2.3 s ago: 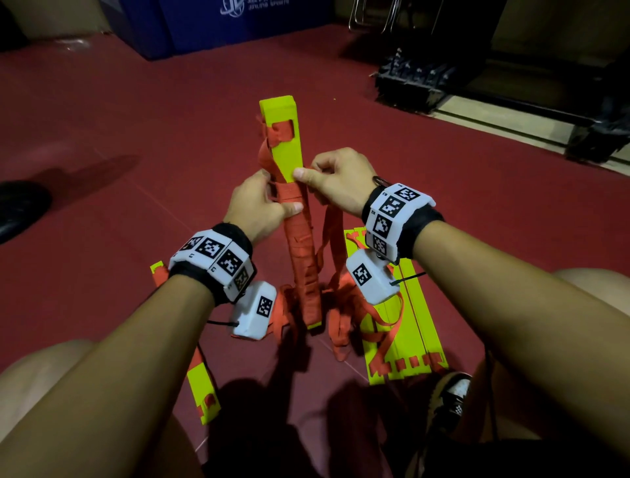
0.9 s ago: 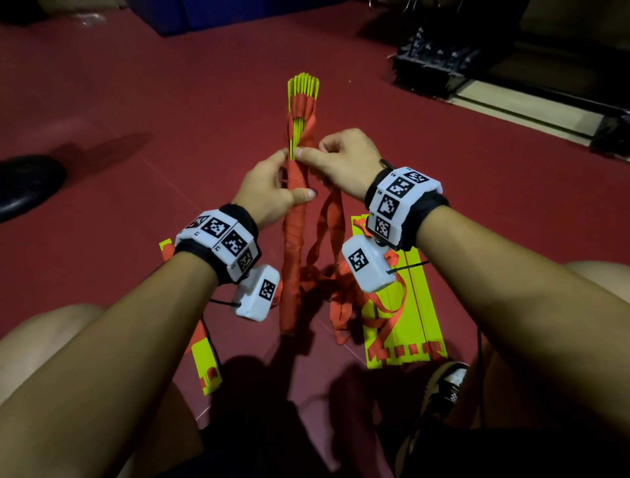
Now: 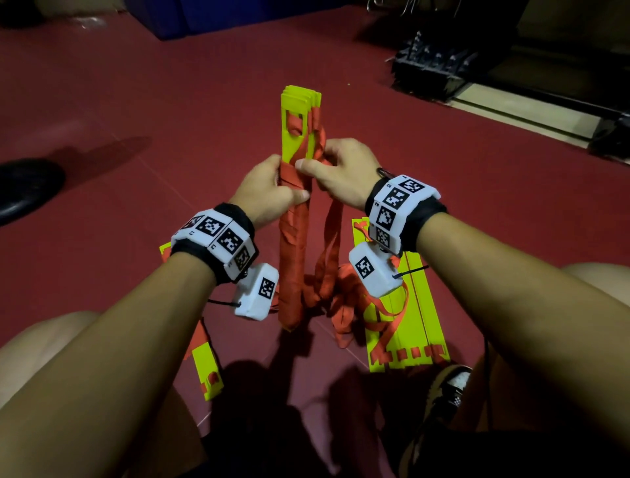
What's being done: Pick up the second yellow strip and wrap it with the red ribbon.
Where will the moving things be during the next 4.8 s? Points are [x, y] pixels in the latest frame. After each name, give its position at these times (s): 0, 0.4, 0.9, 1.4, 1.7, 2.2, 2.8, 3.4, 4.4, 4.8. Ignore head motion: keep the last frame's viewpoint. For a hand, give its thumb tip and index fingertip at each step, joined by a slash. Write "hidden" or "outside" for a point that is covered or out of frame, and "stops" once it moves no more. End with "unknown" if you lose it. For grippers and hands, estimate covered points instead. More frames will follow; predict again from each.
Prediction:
bundle of yellow strips wrapped in red ribbon: [294, 209] [291, 208] [301, 210] [299, 210] [298, 209] [297, 213] [300, 209] [306, 216] [302, 217] [299, 218]
left hand: [311, 197]/[300, 174] [314, 186]/[304, 169] [309, 202]/[313, 177] [308, 194]/[304, 167] [314, 199]/[303, 175] [319, 195]/[301, 178] [309, 188]/[302, 168] [313, 202]/[314, 160] [316, 199]/[310, 169] [321, 194]/[301, 172]
right hand: [298, 160]/[318, 174] [288, 159]/[321, 176] [293, 159]/[330, 175] [301, 153]/[326, 167] [292, 161]/[330, 173] [296, 161]/[327, 175] [288, 161]/[323, 171] [295, 164]/[328, 172] [297, 156]/[337, 171] [296, 152]/[328, 174]

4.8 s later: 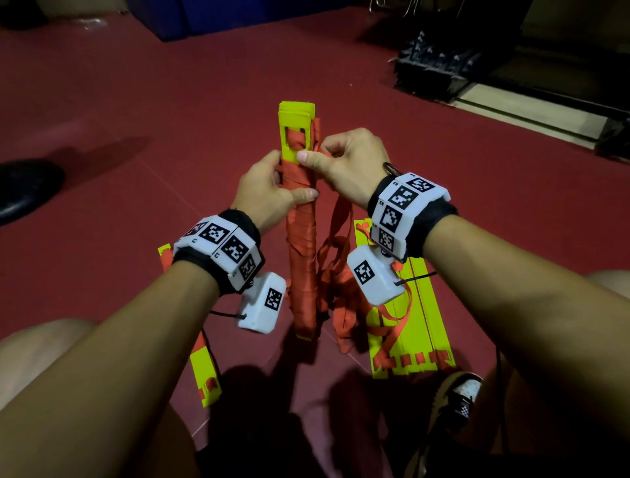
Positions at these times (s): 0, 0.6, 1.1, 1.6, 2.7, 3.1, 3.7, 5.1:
left hand: [323, 194]/[302, 171] [320, 188]/[305, 175] [311, 196]/[313, 167] [313, 198]/[315, 160] [325, 188]/[297, 156] [313, 179]/[300, 152] [318, 190]/[317, 144] [318, 188]/[307, 152]
right hand: [297, 150]/[330, 173] [281, 159]/[330, 170] [292, 156]/[329, 174] [294, 155]/[328, 172] [297, 142]/[330, 163] [299, 141]/[329, 164] [294, 146]/[326, 167] [301, 148]/[325, 167]

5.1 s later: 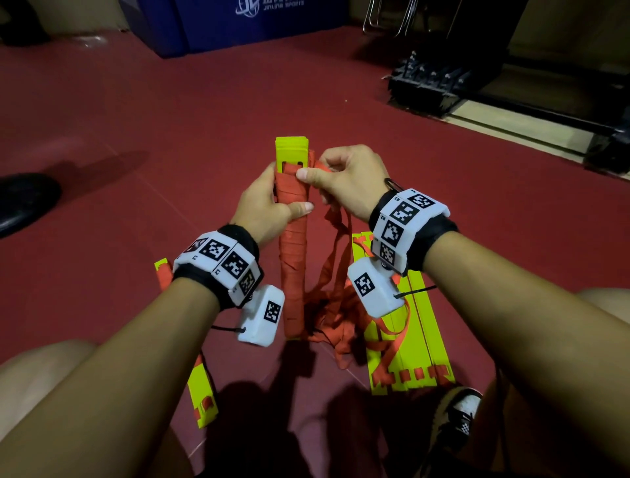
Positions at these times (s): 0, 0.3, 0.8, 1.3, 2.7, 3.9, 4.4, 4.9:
bundle of yellow strips wrapped in red ribbon: [292, 237] [291, 235] [293, 239] [283, 245] [291, 226] [301, 229] [293, 227] [284, 226]
left hand: [316, 207]/[304, 172] [313, 204]/[302, 171] [305, 217]/[311, 168] [320, 209]/[298, 145] [307, 192]/[291, 156] [305, 209]/[300, 149] [301, 199]/[292, 140] [301, 200]/[293, 147]
right hand: [299, 169]/[323, 187] [289, 170]/[328, 184] [290, 171]/[336, 184] [298, 169]/[322, 185] [318, 162]/[319, 179] [297, 163]/[323, 180] [324, 142]/[314, 158] [302, 164]/[320, 189]

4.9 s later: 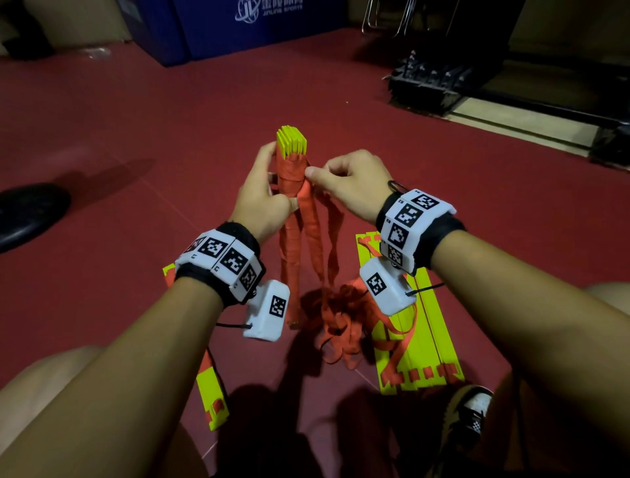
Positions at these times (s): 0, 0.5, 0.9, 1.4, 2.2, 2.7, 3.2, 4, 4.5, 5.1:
bundle of yellow strips wrapped in red ribbon: [290, 229] [294, 228] [296, 229] [293, 228] [298, 229] [302, 230] [295, 216] [308, 218] [310, 222] [299, 216]
red ribbon: [334, 291] [337, 290] [334, 290] [342, 289] [339, 289] [343, 289] [344, 289] [345, 293] stops
left hand: [307, 202]/[297, 151] [305, 208]/[298, 150] [303, 212]/[298, 155] [296, 211]/[294, 155] [316, 202]/[302, 178] [309, 211]/[298, 171] [301, 197]/[292, 160] [319, 202]/[309, 170] [321, 210]/[305, 179] [321, 212]/[301, 182]
right hand: [307, 167]/[325, 191] [315, 179]/[319, 183] [325, 181]/[325, 169] [311, 184]/[313, 175] [292, 178]/[319, 177] [315, 160]/[321, 173] [319, 162]/[323, 181] [286, 178]/[319, 177] [298, 170]/[322, 182] [293, 168]/[327, 189]

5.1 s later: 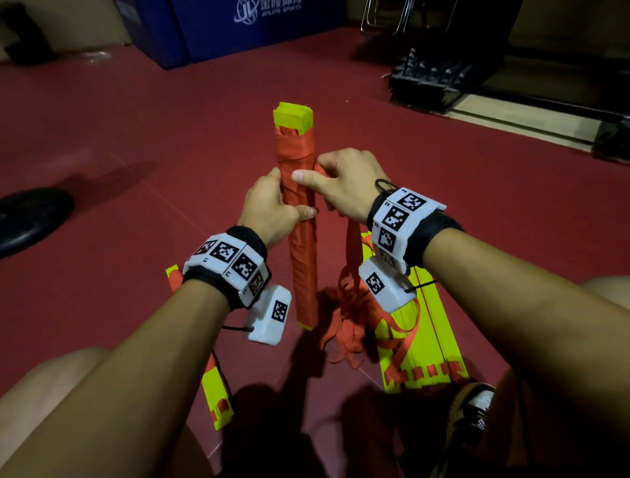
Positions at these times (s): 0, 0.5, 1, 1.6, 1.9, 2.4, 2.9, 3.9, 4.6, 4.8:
bundle of yellow strips wrapped in red ribbon: [300, 215] [307, 211] [310, 224] [306, 209] [306, 205] [307, 206] [307, 203] stops
left hand: [322, 211]/[302, 181] [311, 205]/[304, 180] [310, 215]/[316, 173] [316, 214]/[312, 174] [313, 202]/[304, 166] [306, 213]/[307, 149] [315, 211]/[311, 146] [311, 209]/[314, 174] [318, 222]/[317, 161] [316, 221]/[310, 156]
right hand: [293, 167]/[328, 188] [291, 174]/[324, 182] [304, 166]/[316, 178] [305, 160]/[322, 176] [307, 156]/[333, 186] [305, 162]/[331, 183] [297, 168]/[314, 172] [311, 163]/[334, 183] [302, 170]/[341, 191] [304, 169]/[330, 194]

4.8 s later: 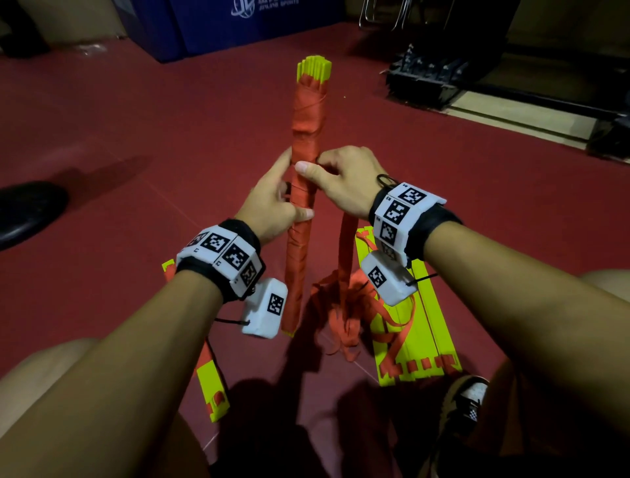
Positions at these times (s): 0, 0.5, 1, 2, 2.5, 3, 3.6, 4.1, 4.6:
bundle of yellow strips wrapped in red ribbon: [303, 193] [302, 188] [297, 179] [304, 185] [300, 173] [296, 170] [299, 166] [309, 176] [311, 171]
left hand: [312, 213]/[306, 149] [321, 210]/[305, 182] [309, 203]/[299, 177] [316, 210]/[317, 171] [307, 209]/[300, 148] [307, 205]/[297, 138] [310, 203]/[305, 140] [313, 201]/[304, 173] [312, 207]/[309, 156]
right hand: [299, 161]/[325, 186] [296, 162]/[327, 177] [298, 162]/[330, 183] [290, 166]/[325, 186] [299, 160]/[318, 184] [308, 165]/[319, 174] [293, 171]/[316, 180] [320, 158]/[333, 172] [299, 160]/[336, 189]

